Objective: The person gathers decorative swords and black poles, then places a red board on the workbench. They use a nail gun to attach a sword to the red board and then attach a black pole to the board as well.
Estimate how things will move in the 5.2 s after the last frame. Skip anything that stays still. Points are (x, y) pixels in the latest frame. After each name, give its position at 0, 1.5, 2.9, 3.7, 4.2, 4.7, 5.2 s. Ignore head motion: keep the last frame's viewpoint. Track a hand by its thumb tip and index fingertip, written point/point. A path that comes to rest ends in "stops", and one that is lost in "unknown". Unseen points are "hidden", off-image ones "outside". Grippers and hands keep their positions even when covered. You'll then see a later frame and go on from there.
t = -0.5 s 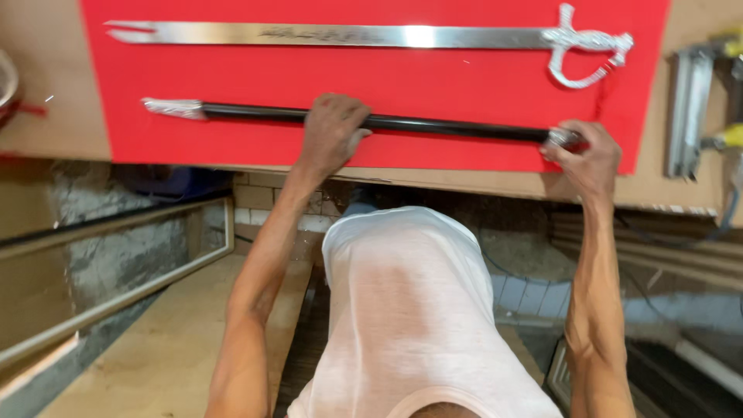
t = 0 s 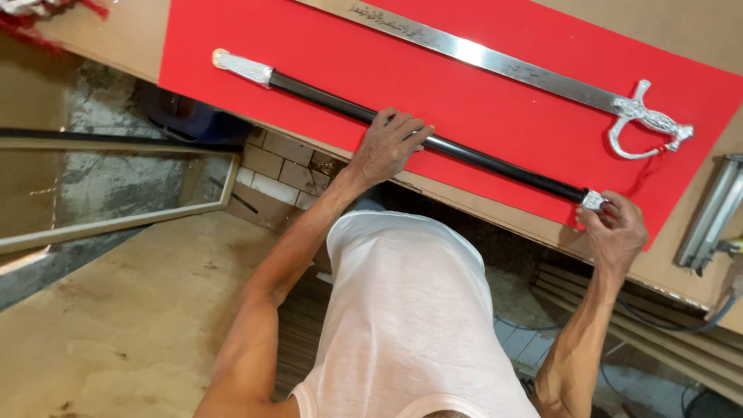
black scabbard pole with silver ends: (412, 135) (419, 140) (407, 164) (403, 125) (411, 117) (410, 117) (424, 113)
left hand: (420, 147)/(429, 127) (296, 90)/(297, 80) (271, 94)/(237, 114) (375, 130)/(372, 103) (396, 126)/(398, 102) (400, 125)/(402, 101) (407, 119)/(411, 95)
right hand: (582, 208)/(604, 194) (613, 227)/(619, 238) (616, 231)/(628, 243) (591, 197)/(614, 177) (584, 191)/(607, 172) (585, 190)/(614, 170) (600, 183)/(617, 167)

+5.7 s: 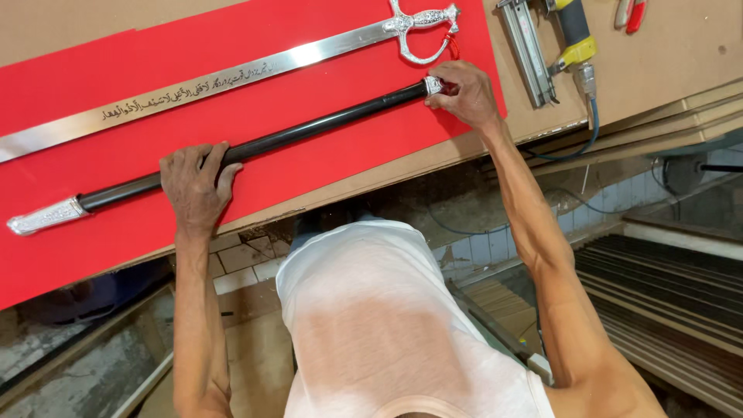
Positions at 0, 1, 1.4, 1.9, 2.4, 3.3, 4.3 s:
black scabbard pole with silver ends: (241, 152) (256, 160) (256, 160) (256, 160) (256, 160) (286, 198) (279, 194)
red board: (232, 120) (245, 116) (237, 115) (237, 146) (268, 177) (274, 172) (271, 172)
engraved silver sword: (209, 85) (212, 85) (218, 82) (226, 115) (253, 141) stops
yellow nail gun: (555, 26) (542, 16) (615, 86) (523, 258) (527, 249) (515, 227) (503, 231)
left hand: (242, 165)/(225, 146) (255, 54)/(223, 15) (252, 52)/(219, 12) (274, 85)/(238, 47) (320, 137)/(301, 112) (348, 178)/(354, 157) (380, 220)/(365, 165)
right hand: (428, 103)/(433, 71) (545, 23)/(571, 8) (599, 120)/(641, 88) (518, 265)/(528, 248) (514, 258)/(524, 239) (503, 239)/(509, 216) (496, 241)/(498, 221)

